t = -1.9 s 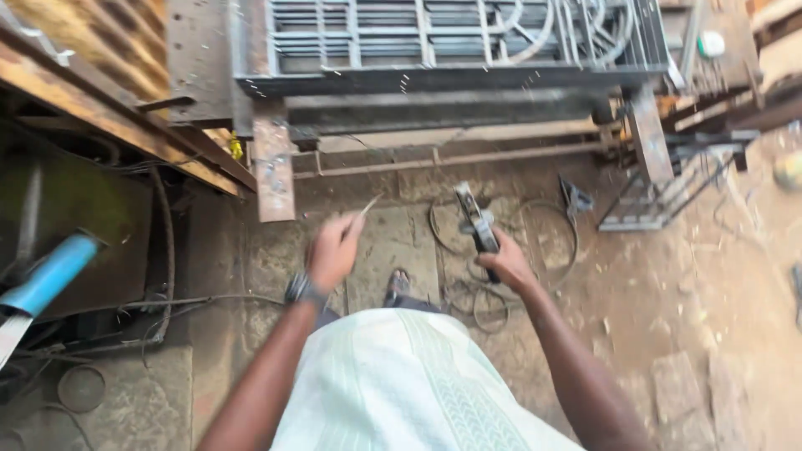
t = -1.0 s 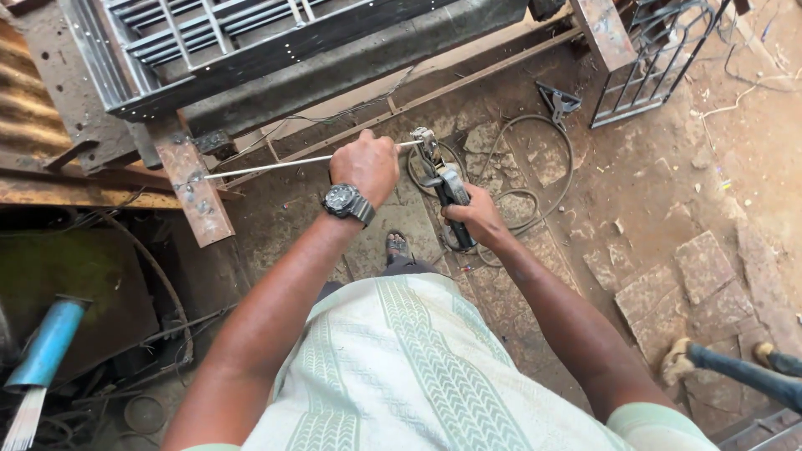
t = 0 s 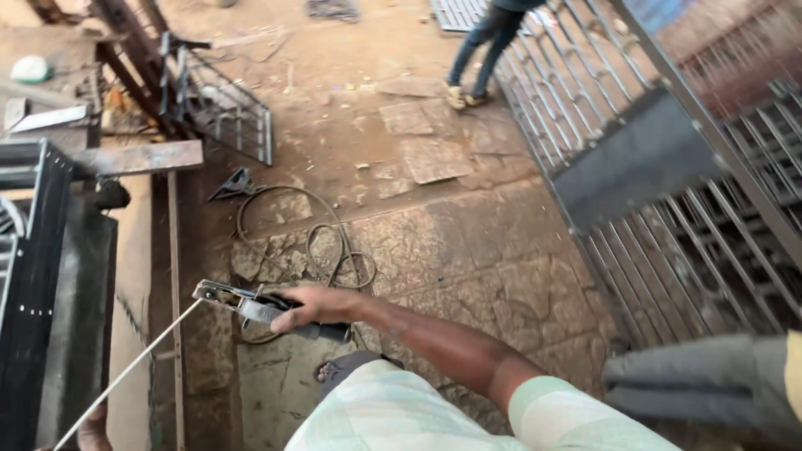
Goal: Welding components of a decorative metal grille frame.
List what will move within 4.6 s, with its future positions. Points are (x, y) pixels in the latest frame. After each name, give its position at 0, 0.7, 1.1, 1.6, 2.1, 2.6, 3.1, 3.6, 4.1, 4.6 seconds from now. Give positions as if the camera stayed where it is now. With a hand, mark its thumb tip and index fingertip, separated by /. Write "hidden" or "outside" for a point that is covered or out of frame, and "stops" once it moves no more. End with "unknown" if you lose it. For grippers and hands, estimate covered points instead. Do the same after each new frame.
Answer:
electrode holder with blue jaw: (266, 309) (323, 273) (274, 219) (172, 221) (89, 230) (75, 230) (128, 204) (115, 225) (114, 230) (145, 199)
thin welding rod: (128, 371) (174, 222) (84, 195) outside outside outside outside outside outside (6, 226)
dark welding glass piece: hidden (219, 438) (280, 449) outside outside outside outside outside outside outside
left hand: (87, 396)/(49, 422) (198, 429)/(206, 405) outside/(271, 449) outside outside outside outside outside outside outside
right hand: (277, 327)/(270, 312) (327, 281)/(319, 266) (280, 247)/(261, 219) (193, 266)/(177, 222) (125, 282)/(93, 230) (113, 279)/(89, 227) (129, 233)/(132, 209) (141, 273)/(127, 226) (143, 279)/(124, 228) (148, 230)/(155, 204)

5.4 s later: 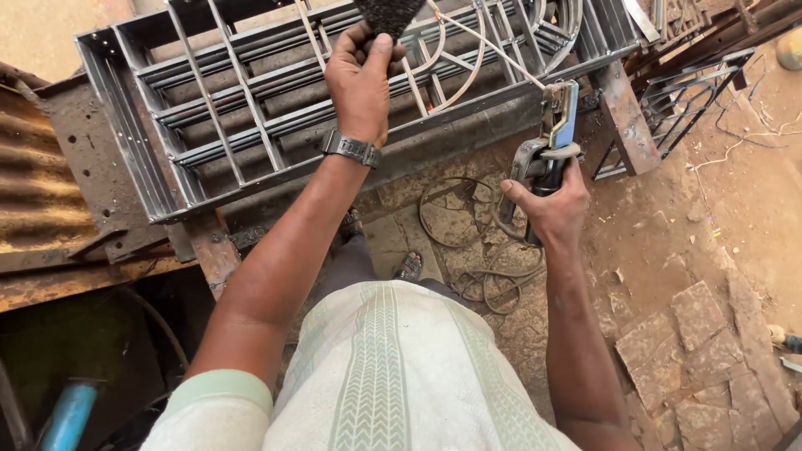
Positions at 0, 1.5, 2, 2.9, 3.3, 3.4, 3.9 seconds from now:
electrode holder with blue jaw: (549, 154) (546, 154) (535, 154) (534, 157) (530, 174) (532, 187) (526, 189)
thin welding rod: (490, 46) (506, 63) (499, 68) (478, 62) (459, 76) (459, 88) (461, 102)
dark welding glass piece: (391, 14) (462, 42) (461, 42) (356, 16) (343, 26) (349, 36) (395, 58)
left hand: (386, 38)/(382, 25) (433, 66)/(435, 47) (432, 66)/(433, 46) (352, 43)/(349, 33) (337, 58)/(334, 52) (342, 68)/(339, 62) (376, 90)/(375, 76)
right hand: (505, 180)/(544, 154) (500, 185)/(541, 152) (491, 191)/(542, 152) (492, 194)/(535, 157) (489, 215)/(530, 174) (493, 226)/(533, 186) (489, 236)/(530, 191)

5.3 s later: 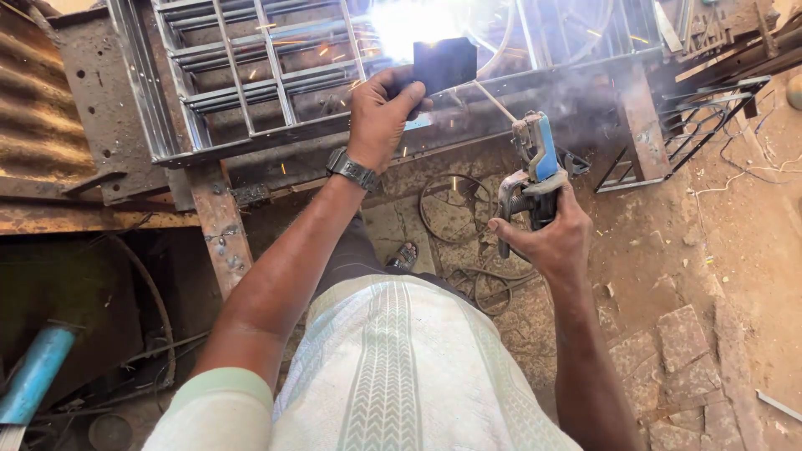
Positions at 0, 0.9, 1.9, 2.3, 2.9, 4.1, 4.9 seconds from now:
electrode holder with blue jaw: (536, 179) (543, 174) (537, 179) (537, 180) (545, 178) (547, 167) (547, 169)
thin welding rod: (485, 93) (484, 82) (490, 98) (490, 99) (506, 99) (525, 97) (523, 99)
dark welding glass piece: (445, 64) (399, 31) (454, 70) (453, 72) (442, 65) (490, 72) (489, 72)
left hand: (421, 86)/(422, 72) (388, 64)/(385, 55) (427, 91)/(430, 77) (426, 92)/(428, 79) (418, 87)/(418, 73) (455, 96)/(461, 72) (453, 95)/(457, 74)
right hand: (493, 222)/(538, 178) (500, 215)/(552, 171) (497, 221)/(543, 179) (496, 223)/(542, 179) (499, 220)/(542, 180) (499, 204)/(549, 163) (498, 208)/(550, 166)

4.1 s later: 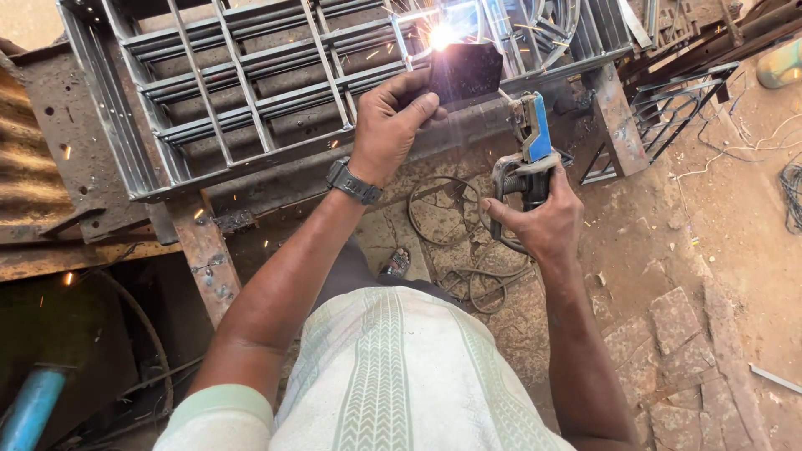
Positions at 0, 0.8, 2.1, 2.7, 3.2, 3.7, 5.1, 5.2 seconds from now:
electrode holder with blue jaw: (530, 162) (530, 163) (549, 182) (548, 182) (548, 183) (551, 193) (566, 242) (566, 242)
thin welding rod: (503, 94) (500, 96) (531, 117) (530, 115) (529, 116) (531, 124) (581, 174) (581, 174)
dark welding glass piece: (466, 71) (464, 72) (498, 92) (497, 93) (497, 90) (498, 95) (572, 134) (572, 136)
left hand: (433, 98)/(436, 73) (430, 97)/(433, 75) (460, 116)/(464, 90) (458, 115)/(461, 90) (459, 112)/(467, 92) (463, 112)/(469, 94) (530, 133)/(545, 118) (530, 133)/(546, 120)
right hand: (485, 202)/(531, 158) (485, 206)/(532, 160) (501, 219)/(552, 177) (502, 217)/(552, 178) (501, 218)/(551, 179) (505, 226)/(556, 189) (510, 251)/(567, 249) (509, 251)/(568, 248)

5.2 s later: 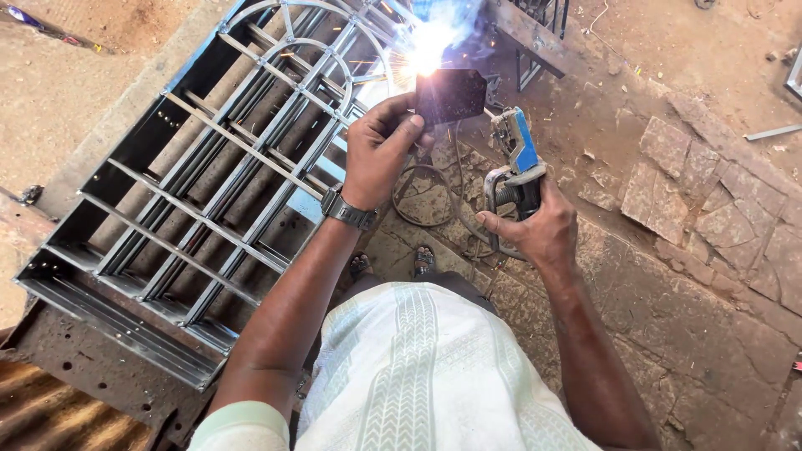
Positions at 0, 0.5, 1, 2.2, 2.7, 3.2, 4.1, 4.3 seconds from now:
electrode holder with blue jaw: (519, 174) (517, 173) (520, 173) (477, 118) hidden hidden outside outside
thin welding rod: (489, 111) (485, 111) (485, 109) (360, 73) hidden hidden (319, 107) (321, 108)
dark welding glass piece: (451, 95) (446, 95) (445, 96) (253, 203) (257, 310) (314, 331) (354, 163) (356, 160)
left hand: (416, 119)/(421, 98) (415, 120)/(418, 99) (414, 121)/(417, 100) (276, 233)/(261, 226) (290, 326)/(277, 324) (349, 338)/(338, 340) (394, 173)/(378, 179) (393, 170)/(379, 177)
right hand: (479, 217)/(526, 176) (480, 217)/(528, 177) (482, 218)/(529, 176) (477, 142)/(466, 116) unknown

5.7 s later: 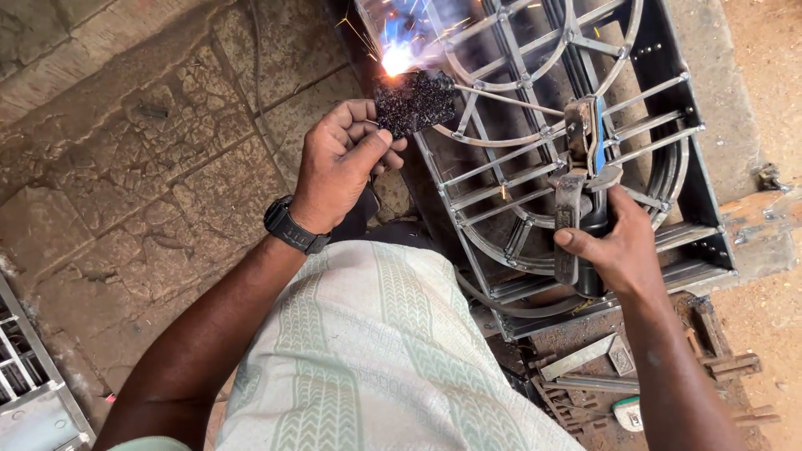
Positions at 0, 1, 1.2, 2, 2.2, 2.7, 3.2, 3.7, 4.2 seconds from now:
electrode holder with blue jaw: (586, 183) (586, 194) (583, 195) (587, 203) (589, 204) (593, 204) (593, 205) (592, 195) (582, 195)
thin welding rod: (499, 98) (511, 114) (517, 117) (520, 120) (521, 120) (522, 121) (521, 122) (523, 114) (494, 98)
dark welding glass piece: (415, 101) (433, 120) (439, 128) (443, 124) (445, 125) (446, 125) (444, 123) (435, 118) (320, 46)
left hand: (382, 133)/(382, 118) (393, 156)/(395, 132) (399, 163)/(404, 139) (404, 157)/(407, 135) (405, 158)/(409, 135) (406, 156)/(411, 135) (406, 154)/(413, 134) (395, 149)/(398, 132) (322, 98)/(314, 80)
right hand: (556, 235)/(581, 189) (554, 251)/(589, 186) (552, 253)/(586, 188) (546, 259)/(587, 194) (547, 260)/(587, 195) (554, 263)/(596, 202) (557, 263)/(592, 202) (552, 252)/(596, 199) (540, 255)/(583, 198)

